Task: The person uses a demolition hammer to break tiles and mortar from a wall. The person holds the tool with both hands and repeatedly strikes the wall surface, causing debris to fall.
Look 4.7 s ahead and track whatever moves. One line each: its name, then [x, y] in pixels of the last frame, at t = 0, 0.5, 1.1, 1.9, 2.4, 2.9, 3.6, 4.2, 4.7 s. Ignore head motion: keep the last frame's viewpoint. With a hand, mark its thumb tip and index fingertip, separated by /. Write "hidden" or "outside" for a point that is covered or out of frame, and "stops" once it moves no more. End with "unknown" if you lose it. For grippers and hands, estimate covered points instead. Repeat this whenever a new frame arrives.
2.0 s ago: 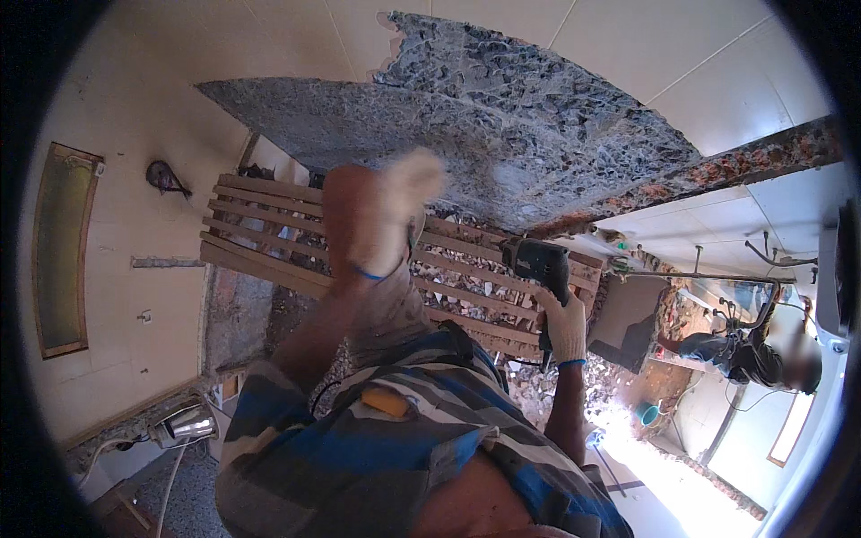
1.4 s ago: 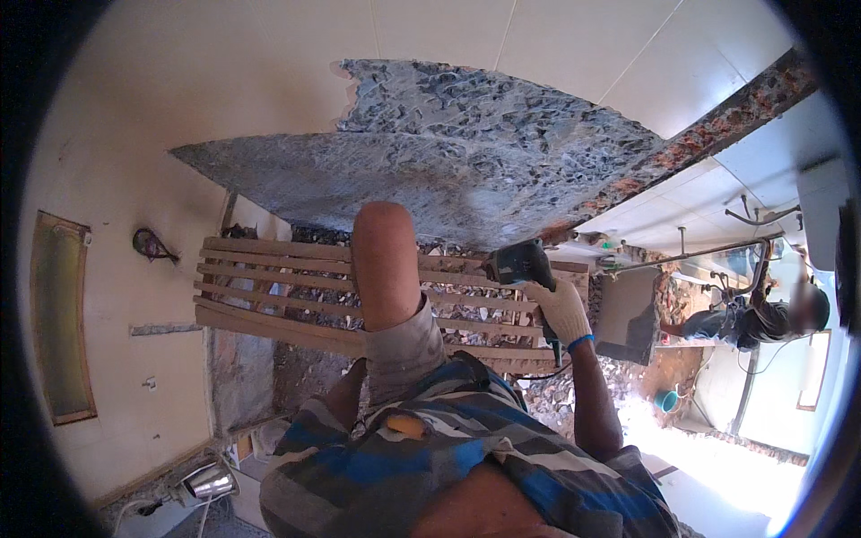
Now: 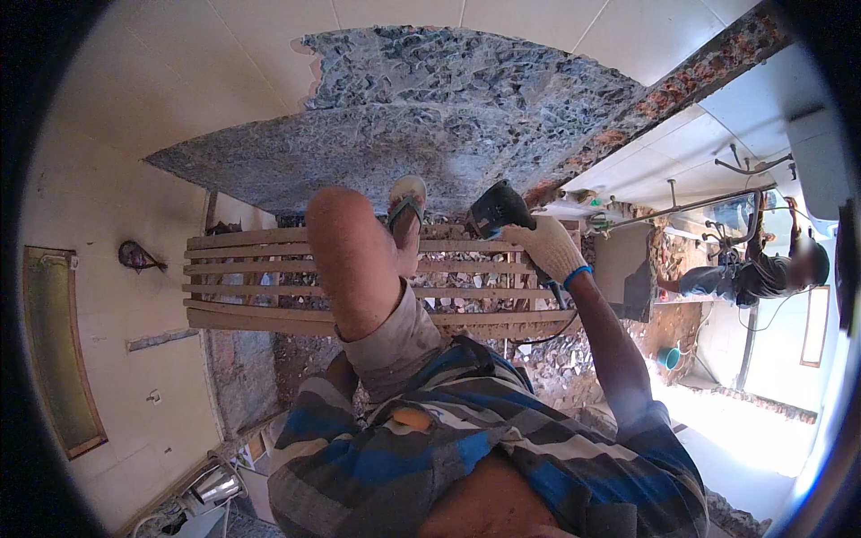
teal Makita demolition hammer: [502, 210] [500, 219] [506, 234] [520, 221] [517, 255] [519, 171] [405, 83] [408, 90] [394, 89]
left hand: [359, 307]/[367, 313] [353, 311]/[360, 318] [354, 284]/[361, 292] [450, 145]/[468, 149] [474, 231]/[495, 231] [424, 122]/[462, 115] [309, 70]/[354, 45] [328, 72]/[358, 52] [320, 73]/[351, 51]
right hand: [507, 232]/[523, 242] [501, 245]/[518, 252] [509, 264]/[518, 275] [527, 241]/[530, 260] [521, 286]/[525, 292] [542, 244]/[539, 237] [445, 157]/[442, 141] [459, 170]/[474, 148] [448, 170]/[457, 142]

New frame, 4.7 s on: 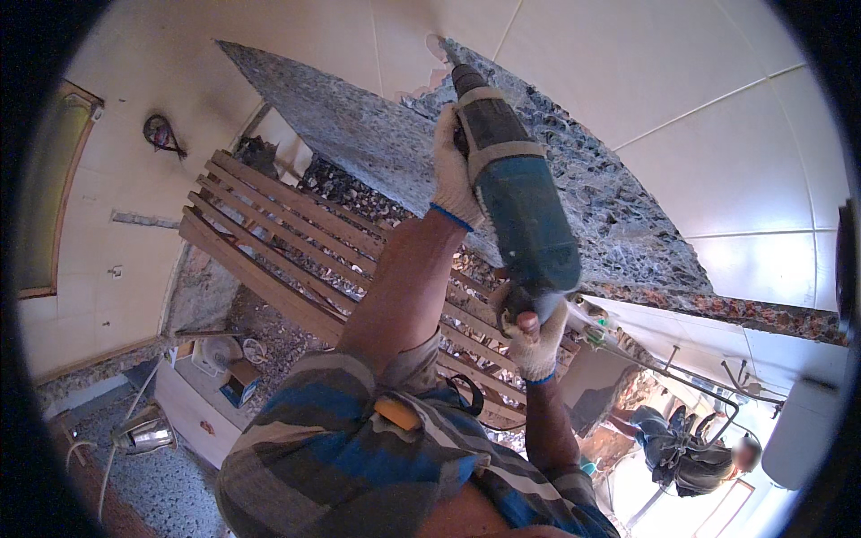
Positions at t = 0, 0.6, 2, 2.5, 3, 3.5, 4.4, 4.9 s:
teal Makita demolition hammer: [514, 191] [485, 193] [525, 188] [552, 180] [570, 171] [582, 168] [585, 165] [562, 163]
left hand: [445, 108]/[495, 107] [427, 116]/[480, 115] [452, 108]/[494, 107] [473, 102]/[514, 100] [489, 98]/[528, 95] [505, 97]/[539, 98] [508, 97]/[539, 98] [478, 94]/[520, 91]
right hand: [511, 313]/[534, 278] [471, 330]/[493, 281] [552, 313]/[542, 279] [596, 295]/[565, 250] [613, 279]/[585, 238] [633, 255]/[594, 219] [629, 252]/[593, 216] [604, 281]/[583, 249]

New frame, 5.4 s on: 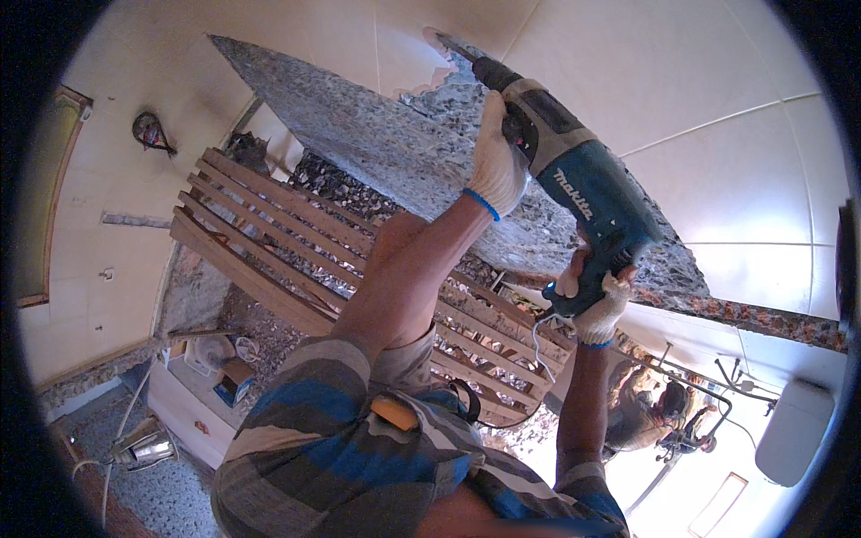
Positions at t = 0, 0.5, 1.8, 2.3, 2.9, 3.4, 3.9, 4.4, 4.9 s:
teal Makita demolition hammer: [576, 165] [580, 163] [534, 183] [550, 177] [563, 168] [561, 164] [525, 166] [500, 167] [493, 164]
left hand: [491, 95]/[529, 92] [497, 94]/[535, 93] [465, 99]/[509, 98] [476, 99]/[514, 99] [487, 94]/[519, 93] [490, 92]/[522, 93] [449, 93]/[491, 90] [429, 94]/[469, 89] [423, 92]/[463, 88]
right hand: [616, 270]/[587, 240] [615, 264]/[589, 225] [570, 290]/[536, 256] [591, 275]/[549, 233] [608, 260]/[563, 225] [611, 253]/[568, 219] [542, 280]/[535, 240] [520, 289]/[515, 249] [486, 289]/[511, 253]

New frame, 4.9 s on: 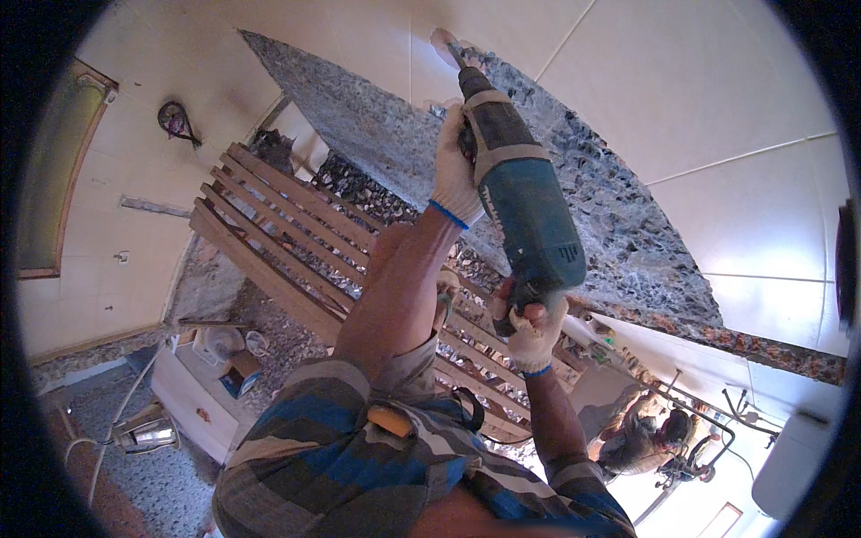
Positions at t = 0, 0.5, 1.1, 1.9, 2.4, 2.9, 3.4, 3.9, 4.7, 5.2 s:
teal Makita demolition hammer: [519, 186] [548, 181] [564, 172] [547, 178] [541, 174] [555, 166] [556, 165] [557, 165] [561, 155] [555, 150]
left hand: [454, 107]/[493, 106] [471, 104]/[512, 102] [490, 100]/[523, 101] [476, 102]/[514, 103] [473, 100]/[510, 97] [481, 94]/[514, 94] [487, 94]/[513, 94] [489, 93]/[515, 95] [488, 89]/[513, 88] [480, 87]/[508, 86]
right hand: [503, 310]/[531, 275] [567, 289]/[557, 253] [608, 267]/[564, 234] [578, 282]/[543, 248] [571, 278]/[543, 243] [600, 259]/[554, 231] [601, 253]/[557, 229] [596, 249]/[558, 227] [605, 237]/[566, 219] [599, 230]/[567, 210]

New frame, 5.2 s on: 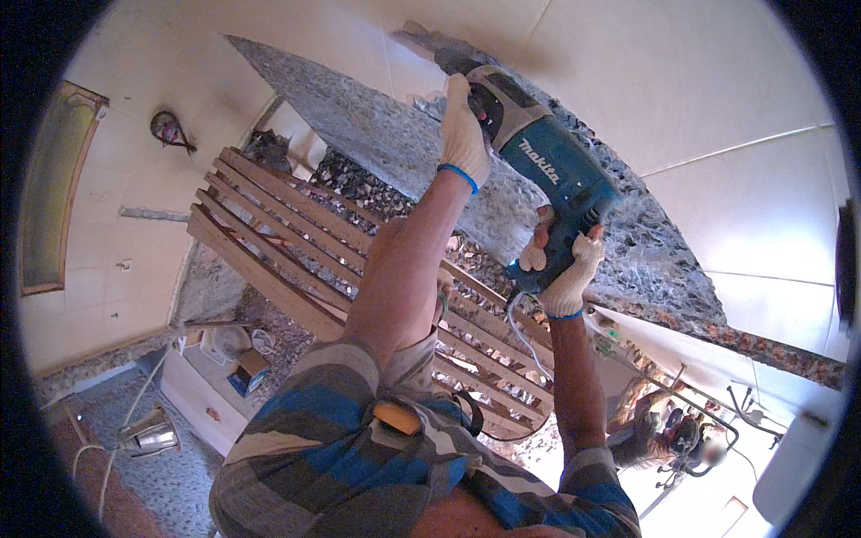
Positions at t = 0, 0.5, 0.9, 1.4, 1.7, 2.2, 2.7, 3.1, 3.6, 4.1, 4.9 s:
teal Makita demolition hammer: [537, 143] [526, 143] [527, 139] [519, 134] [502, 139] [497, 138] [549, 239] [550, 233] [568, 226] [570, 227] [539, 240]
left hand: [456, 79]/[486, 77] [450, 77]/[479, 75] [449, 73]/[480, 73] [440, 73]/[473, 68] [423, 74]/[458, 70] [422, 72]/[459, 66] [490, 137]/[531, 144] [496, 137]/[541, 149] [506, 131]/[547, 138] [509, 130]/[550, 137] [479, 135]/[526, 144]
right hand: [585, 229]/[553, 207] [565, 241]/[537, 214] [580, 227]/[537, 209] [570, 223]/[532, 202] [540, 236]/[511, 209] [540, 242]/[520, 210] [548, 347]/[547, 306] [530, 336]/[537, 322] [574, 336]/[562, 294] [581, 341]/[561, 294] [534, 349]/[532, 311]

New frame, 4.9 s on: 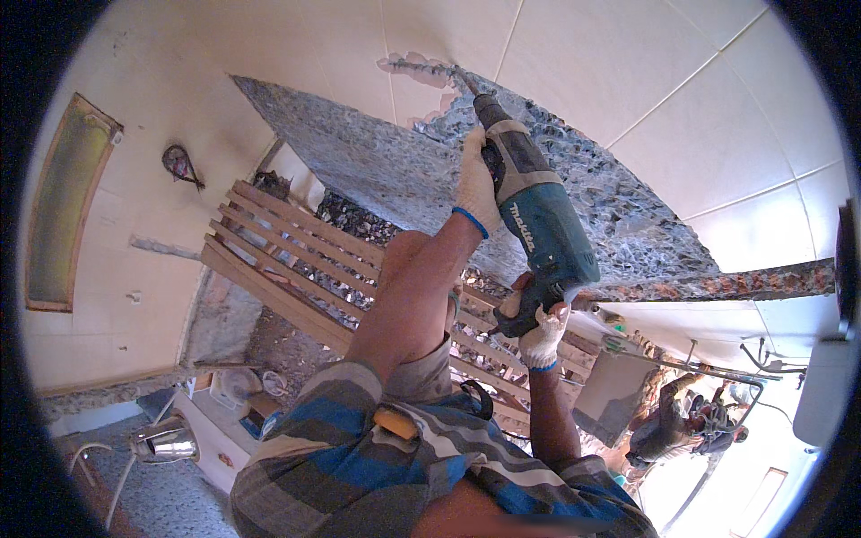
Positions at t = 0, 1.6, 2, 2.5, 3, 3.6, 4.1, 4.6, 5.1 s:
teal Makita demolition hammer: [534, 204] [496, 209] [507, 200] [515, 215] [506, 211] [495, 203] [486, 197] [513, 184] [514, 183]
left hand: [476, 129]/[512, 131] [455, 135]/[487, 144] [458, 129]/[487, 135] [472, 144]/[502, 152] [466, 140]/[497, 147] [452, 132]/[484, 139] [443, 128]/[475, 137] [469, 124]/[485, 131] [464, 123]/[479, 129]
right hand: [547, 300]/[539, 276] [499, 311]/[499, 281] [523, 285]/[508, 262] [534, 305]/[506, 277] [515, 296]/[494, 279] [504, 306]/[494, 271] [495, 295]/[486, 267] [538, 263]/[511, 243] [556, 245]/[514, 234]

